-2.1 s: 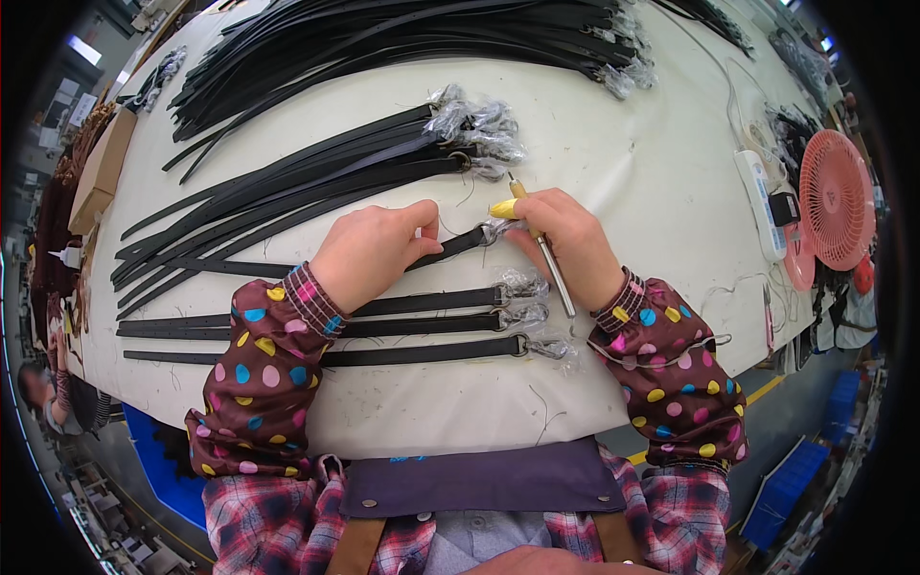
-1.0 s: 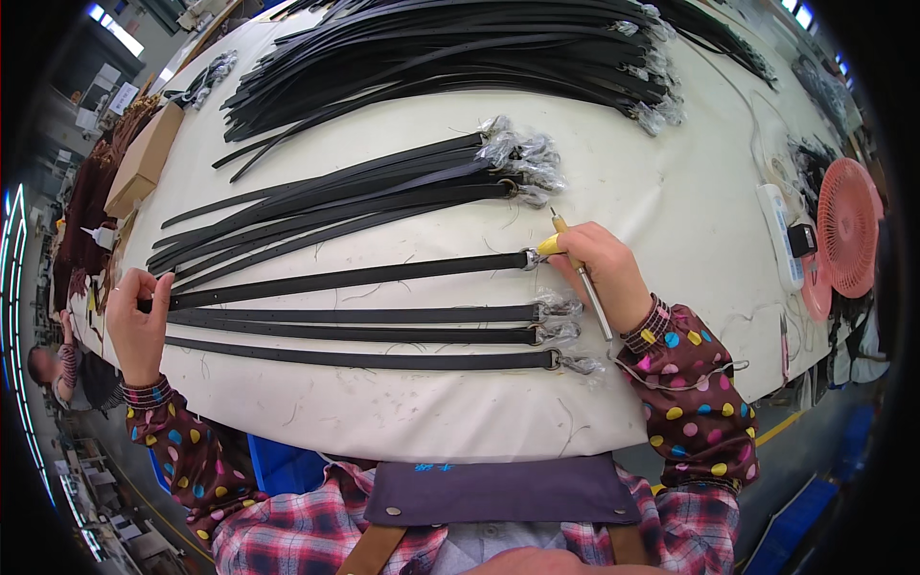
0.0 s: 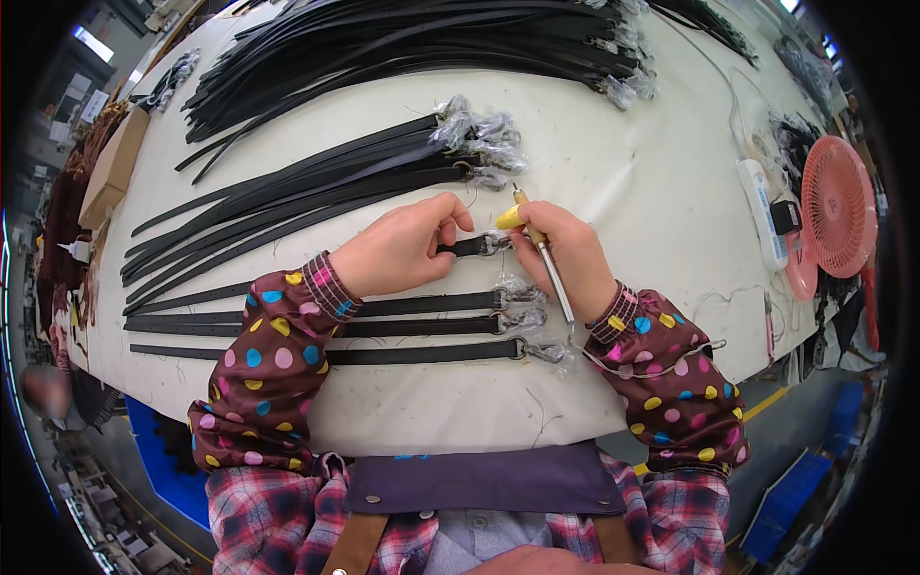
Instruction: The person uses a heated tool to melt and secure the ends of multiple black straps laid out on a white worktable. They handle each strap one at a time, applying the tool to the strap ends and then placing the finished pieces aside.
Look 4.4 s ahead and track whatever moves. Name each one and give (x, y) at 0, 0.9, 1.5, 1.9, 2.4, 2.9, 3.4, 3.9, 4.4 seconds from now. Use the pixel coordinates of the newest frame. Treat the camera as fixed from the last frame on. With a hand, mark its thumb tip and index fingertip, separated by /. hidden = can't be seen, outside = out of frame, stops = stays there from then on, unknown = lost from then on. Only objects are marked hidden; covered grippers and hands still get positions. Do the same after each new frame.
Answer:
left hand: (453, 262)/(462, 231) (466, 252)/(452, 249) (467, 250)/(454, 249) (468, 250)/(455, 249) (468, 247)/(453, 247) (465, 241)/(452, 239) (464, 240)/(452, 241) (457, 248)/(443, 230) (448, 242)/(433, 227)
right hand: (515, 234)/(515, 220) (494, 257)/(508, 242) (498, 260)/(512, 246) (495, 259)/(512, 247) (494, 259)/(511, 247) (492, 253)/(512, 242) (491, 253)/(511, 239) (504, 250)/(510, 233) (504, 258)/(510, 237)

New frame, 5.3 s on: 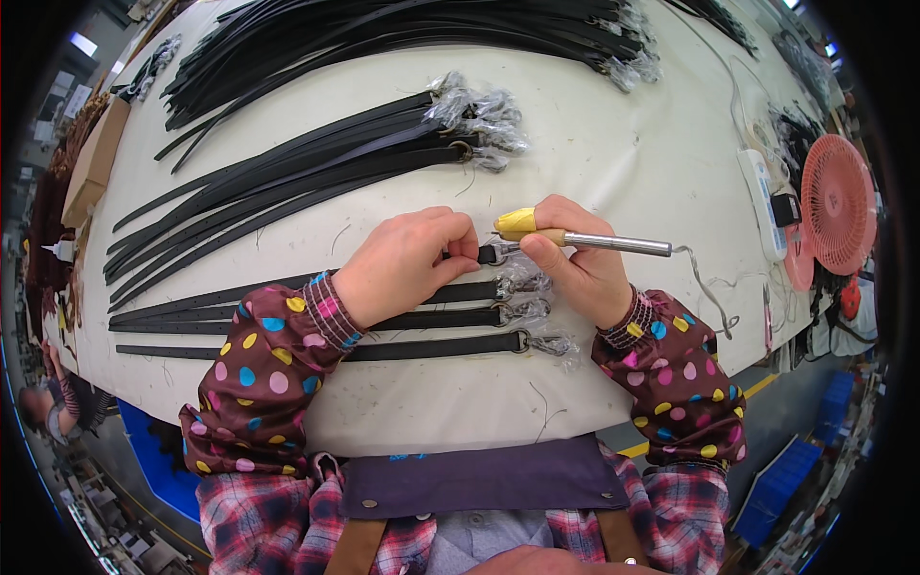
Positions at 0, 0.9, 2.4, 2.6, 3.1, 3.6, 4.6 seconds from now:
heated tool with metal barrel: (584, 240) (566, 245) (576, 244) (574, 245) (561, 244) (559, 244) (580, 241)
black strap with metal clasp: (313, 280) (312, 281) (310, 281) (311, 281) (308, 283) (309, 282) (301, 301)
left hand: (469, 267)/(465, 251) (458, 271)/(454, 255) (479, 253)/(469, 236) (482, 248)/(466, 237) (469, 220)/(455, 225) (469, 220)/(455, 225) (427, 193)/(418, 169)
right hand: (513, 246)/(515, 230) (503, 257)/(522, 240) (511, 246)/(529, 231) (510, 248)/(528, 233) (500, 249)/(519, 235) (498, 249)/(518, 234) (532, 213)/(526, 202)

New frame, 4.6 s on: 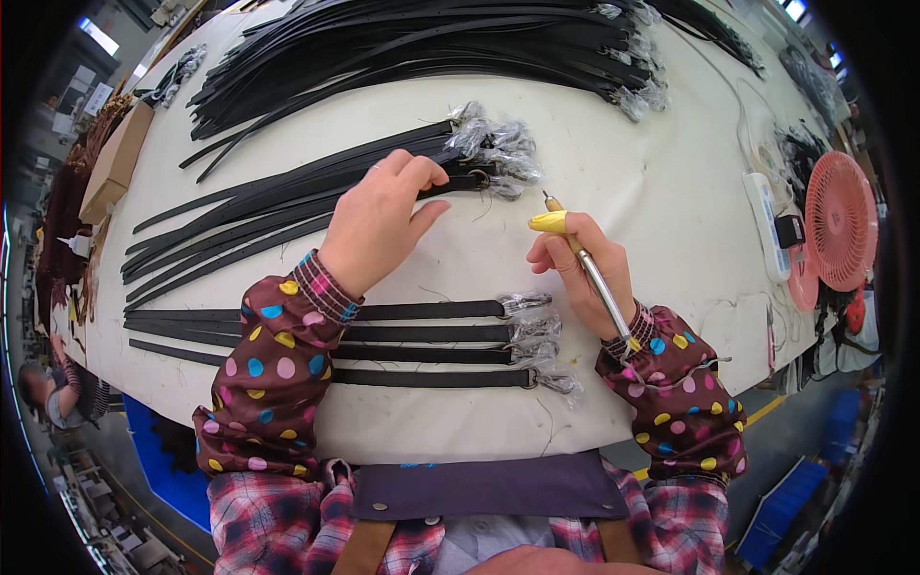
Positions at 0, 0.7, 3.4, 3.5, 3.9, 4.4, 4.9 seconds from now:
heated tool with metal barrel: (588, 266) (554, 258) (561, 252) (561, 252) (561, 251) (568, 268) (550, 281)
left hand: (446, 218)/(439, 195) (461, 269)/(455, 262) (474, 248)/(458, 248) (474, 248)/(458, 247) (474, 247)/(460, 247) (470, 261)/(457, 243) (470, 262)/(457, 254)
right hand: (544, 240)/(539, 229) (522, 255)/(520, 220) (499, 260)/(521, 250) (499, 260)/(521, 250) (498, 258)/(520, 248) (511, 257)/(520, 244) (516, 271)/(519, 254)

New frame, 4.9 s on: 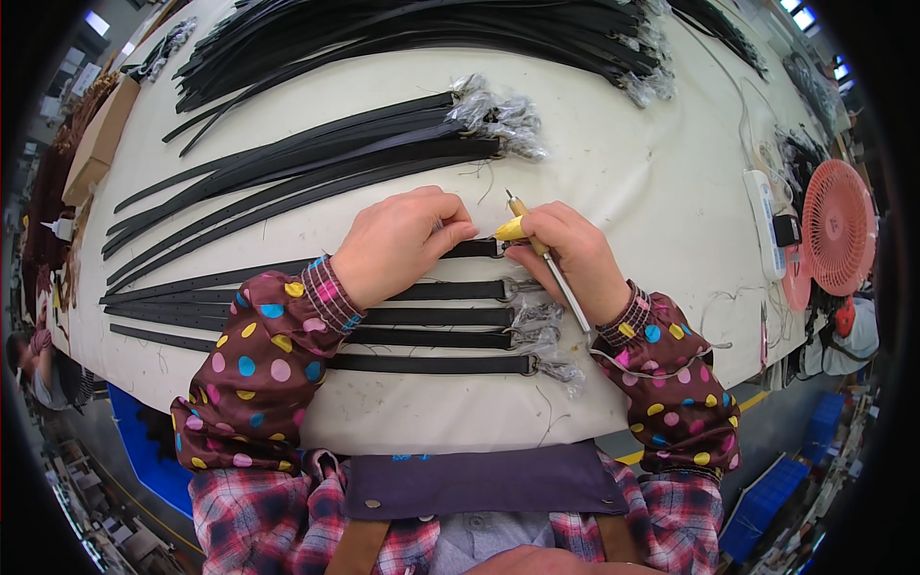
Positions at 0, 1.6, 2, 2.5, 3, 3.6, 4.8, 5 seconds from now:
heated tool with metal barrel: (551, 264) (561, 241) (560, 240) (581, 238) (566, 236) (563, 236) (576, 240) (561, 258)
right hand: (515, 252)/(520, 234) (494, 248)/(520, 241) (494, 249)/(520, 242) (518, 234)/(535, 227) (503, 240)/(523, 230) (501, 239)/(519, 230) (510, 238)/(522, 227) (521, 239)/(520, 224)

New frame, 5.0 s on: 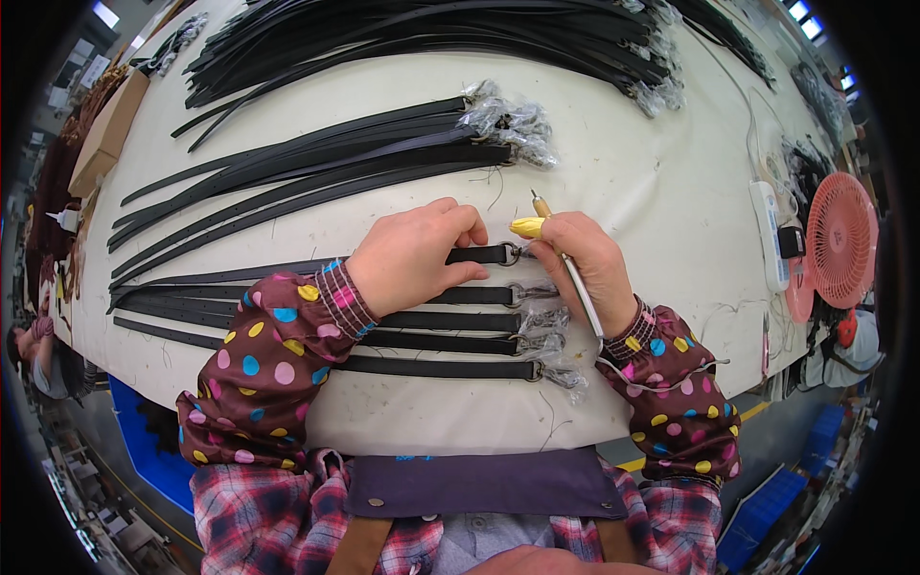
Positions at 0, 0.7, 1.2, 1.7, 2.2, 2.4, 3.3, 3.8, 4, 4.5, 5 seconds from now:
heated tool with metal barrel: (569, 266) (558, 282) (580, 250) (579, 218) (597, 260) (605, 233) (571, 237) stops
black strap with metal clasp: (316, 267) (314, 297) stops
black strap with metal clasp: hidden (301, 206) (305, 251) (308, 254) stops
black strap with metal clasp: hidden (298, 189) (299, 202) (308, 199) (316, 193) stops
left hand: (477, 268)/(470, 236) (462, 243)/(460, 235) (436, 225)/(435, 205) (450, 241)/(444, 224) (484, 260)/(482, 230) (484, 255)/(480, 237) (481, 233)/(467, 229) (482, 233)/(468, 229) (483, 233)/(468, 229) (481, 221)/(467, 220) (481, 220)/(469, 219)
right hand: (531, 246)/(530, 231) (528, 261)/(526, 250) (547, 232)/(550, 211) (555, 194)/(557, 181) (560, 224)/(551, 199) (551, 223)/(537, 195) (504, 247)/(527, 235) (504, 248)/(527, 233) (504, 248)/(526, 233) (505, 238)/(525, 228) (504, 238)/(525, 229)

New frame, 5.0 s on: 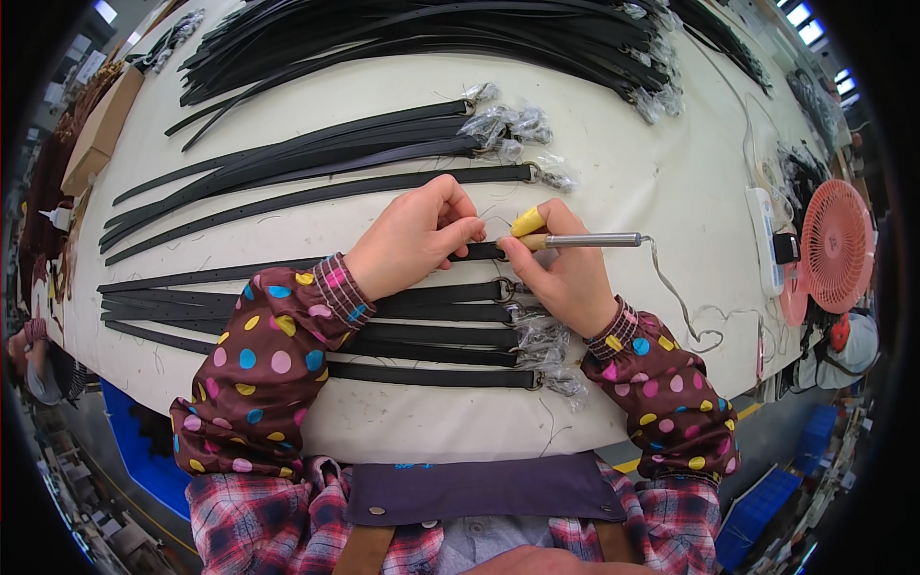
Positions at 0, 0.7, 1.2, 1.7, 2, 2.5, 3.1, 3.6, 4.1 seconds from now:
heated tool with metal barrel: (569, 240) (573, 263) (560, 267) (571, 275) (586, 262) (571, 257) (568, 257) (586, 249) (590, 253)
left hand: (480, 225)/(467, 224) (476, 233)/(463, 216) (461, 247)/(452, 226) (467, 271)/(466, 247) (480, 264)/(472, 251) (480, 257)/(468, 253) (480, 253)/(468, 248) (487, 246)/(475, 234) (488, 249)/(478, 235)
right hand: (503, 244)/(523, 235) (518, 244)/(526, 230) (526, 252)/(529, 232) (536, 253)/(535, 232) (517, 258)/(523, 245) (508, 262)/(526, 251) (504, 264)/(525, 251) (524, 246)/(540, 238) (524, 246)/(542, 238)

